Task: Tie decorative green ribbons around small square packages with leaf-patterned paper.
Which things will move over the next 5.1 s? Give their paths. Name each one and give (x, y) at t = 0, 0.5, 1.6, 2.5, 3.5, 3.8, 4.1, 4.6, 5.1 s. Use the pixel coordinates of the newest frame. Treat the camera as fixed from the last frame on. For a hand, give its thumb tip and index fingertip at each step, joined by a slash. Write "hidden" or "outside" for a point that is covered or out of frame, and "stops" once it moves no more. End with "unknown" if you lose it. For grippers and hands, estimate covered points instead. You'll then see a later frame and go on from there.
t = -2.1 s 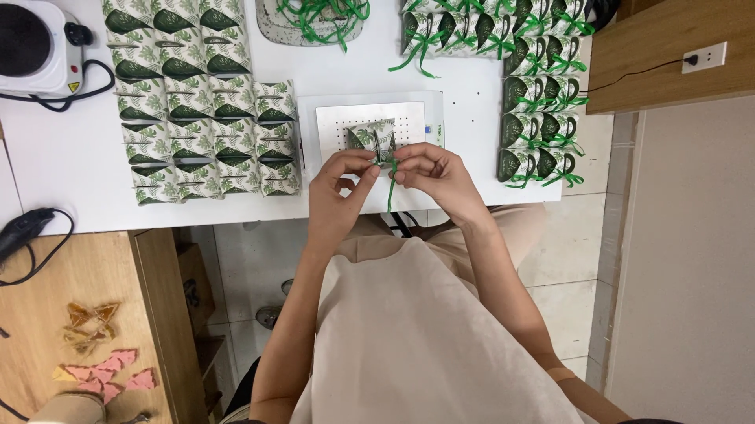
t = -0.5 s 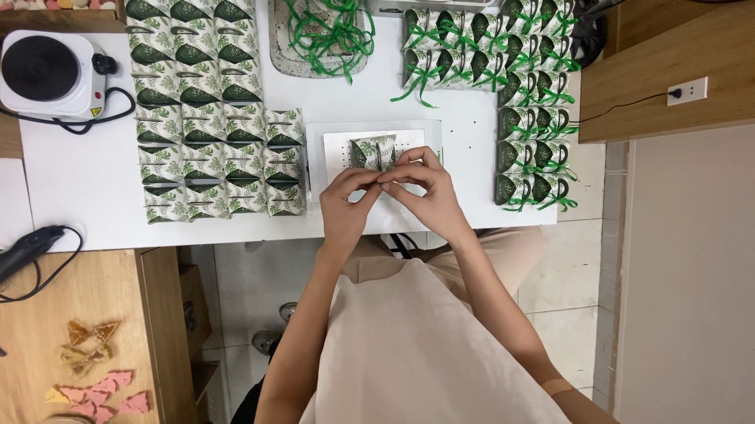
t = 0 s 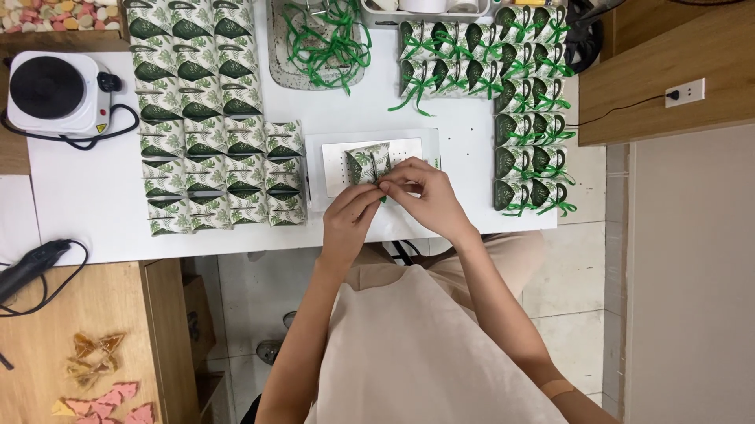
leaf-patterned package with green ribbon: (367, 164) (368, 162) (367, 161) (368, 165) (380, 179) (377, 185) (378, 187) (365, 196) (363, 194)
left hand: (379, 199)/(379, 191) (381, 186)/(374, 179) (377, 186)/(374, 180) (371, 193)/(370, 191) (363, 188)/(362, 190) (366, 187)/(362, 188) (361, 191)/(355, 193) (351, 191)/(344, 193) (346, 193)/(341, 194)
right hand: (386, 187)/(381, 181) (391, 175)/(388, 175) (389, 186)/(391, 179) (386, 190)/(386, 181) (378, 180)/(376, 172) (374, 177)/(367, 170) (383, 174)/(367, 169) (365, 175)/(354, 170) (361, 171)/(360, 166)

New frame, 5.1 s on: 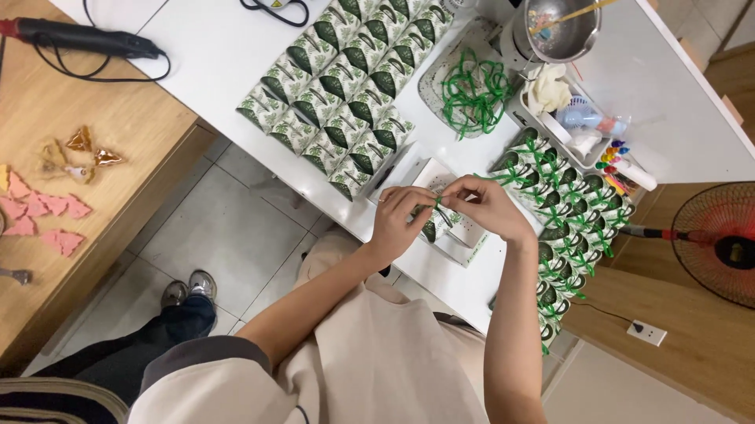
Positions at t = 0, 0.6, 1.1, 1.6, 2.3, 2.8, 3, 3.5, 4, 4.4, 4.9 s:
leaf-patterned package with green ribbon: (439, 219) (440, 211) (443, 211) (447, 211) (441, 224) (449, 219) (453, 220) stops
left hand: (431, 208)/(430, 206) (427, 211)/(429, 202) (428, 217)/(431, 209) (433, 219)/(437, 211) (446, 244)/(449, 199) (455, 259)/(447, 193) (457, 258)/(450, 196) (452, 256)/(449, 182) (451, 250)/(455, 182) stops
right hand: (447, 202)/(446, 198) (445, 195)/(446, 193) (453, 192)/(454, 191) (461, 195)/(461, 197) (453, 211)/(453, 209) (464, 204)/(465, 194) (474, 199)/(473, 190) (505, 229)/(504, 221) (513, 252)/(508, 247) (508, 256)/(504, 252) (507, 254)/(503, 252)

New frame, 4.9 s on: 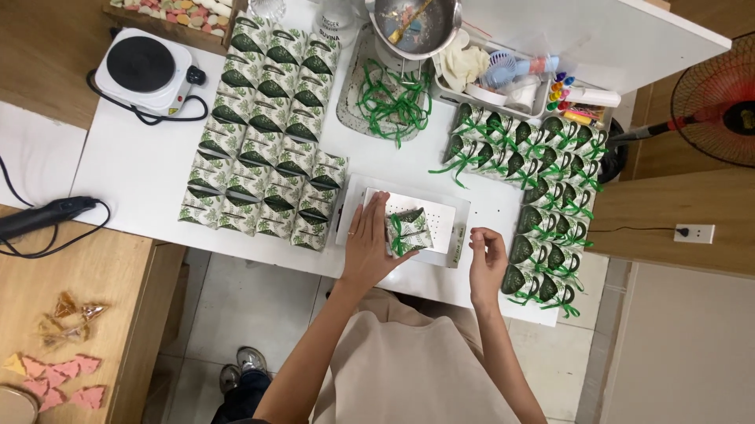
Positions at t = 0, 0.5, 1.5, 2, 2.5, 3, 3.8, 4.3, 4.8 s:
right hand: (477, 234)/(475, 232) (488, 234)/(481, 235) (531, 255)/(513, 251) (521, 254)/(505, 251) (491, 243)/(481, 242) (441, 192)/(439, 185) (420, 201)/(414, 192) (420, 197)/(413, 189) (421, 193)/(414, 187)

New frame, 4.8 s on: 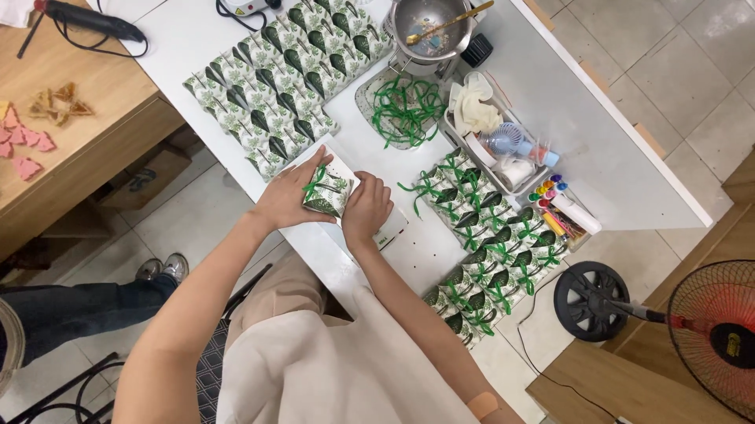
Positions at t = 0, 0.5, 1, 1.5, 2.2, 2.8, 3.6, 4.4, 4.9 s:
leaf-patterned package with green ribbon: (327, 192) (327, 188) (329, 186) (329, 187) (316, 183) (245, 102) outside outside outside
left hand: (333, 225)/(322, 144) (333, 221)/(322, 142) (336, 221)/(324, 141) (334, 220)/(324, 143) (318, 218)/(313, 138) (258, 122)/(240, 83) (179, 25)/outside (153, 23)/outside outside
right hand: (361, 183)/(358, 175) (361, 178)/(357, 171) (363, 178)/(359, 171) (363, 178)/(359, 171) (352, 175)/(348, 167) (368, 171)/(364, 167) (345, 142)/(352, 134) (159, 27)/outside outside

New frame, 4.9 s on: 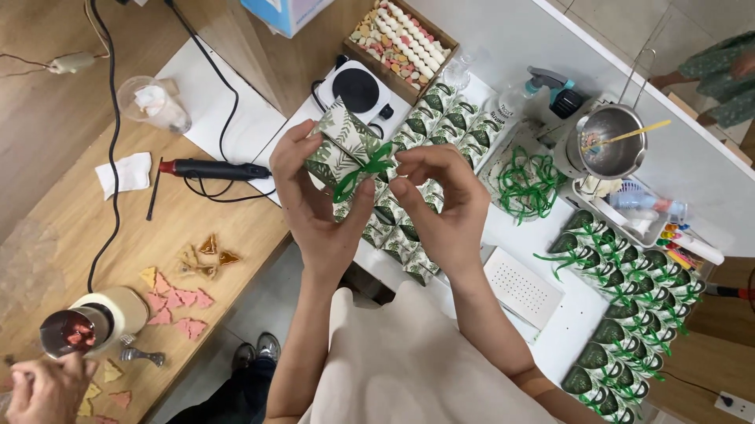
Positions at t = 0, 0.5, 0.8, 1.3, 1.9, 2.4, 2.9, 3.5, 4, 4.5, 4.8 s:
leaf-patterned package with green ribbon: (346, 148) (334, 166) (319, 170) (315, 174) (327, 180) (330, 176) (338, 174) (347, 177) (348, 183) (342, 199) (353, 200)
left hand: (371, 182)/(319, 145) (363, 199)/(309, 172) (356, 201)/(295, 186) (353, 202)/(297, 184) (356, 210)/(302, 186) (348, 196)/(300, 179) (350, 190)/(306, 174) (349, 198)/(316, 173) (368, 203)/(325, 174) (369, 214)/(327, 176) (375, 225)/(341, 182)
right hand: (393, 182)/(403, 158) (374, 205)/(379, 196) (369, 211)/(375, 195) (360, 208)/(369, 194) (369, 201)/(368, 200) (358, 211)/(358, 206) (365, 218)/(368, 213) (382, 217)/(387, 198) (396, 223)/(396, 200) (392, 203)/(388, 191) (382, 195)/(377, 177)

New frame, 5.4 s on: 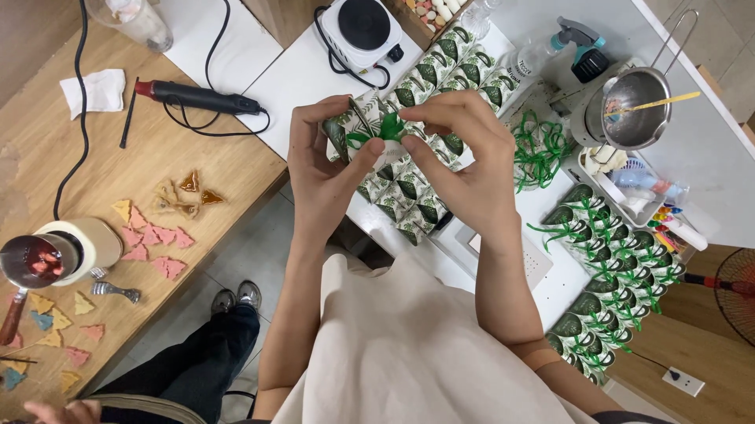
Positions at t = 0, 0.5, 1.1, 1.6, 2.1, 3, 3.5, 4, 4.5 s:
leaf-patterned package with green ribbon: (363, 130) (353, 128) (353, 133) (362, 145) (355, 142) (363, 150) (355, 164) (355, 172) (310, 113)
left hand: (379, 144)/(345, 109) (372, 137)/(333, 110) (376, 142)/(341, 114) (389, 159)/(356, 126) (378, 144)/(346, 118) (378, 152)/(357, 132) (371, 172)/(347, 138) (368, 179)/(346, 150) (325, 121)/(303, 89)
right hand: (407, 141)/(408, 112) (385, 152)/(390, 140) (398, 147)/(401, 134) (399, 135)/(400, 116) (397, 153)/(398, 142) (396, 172)/(400, 160) (389, 165)/(379, 146) (376, 174)/(368, 155) (359, 119)/(354, 110)

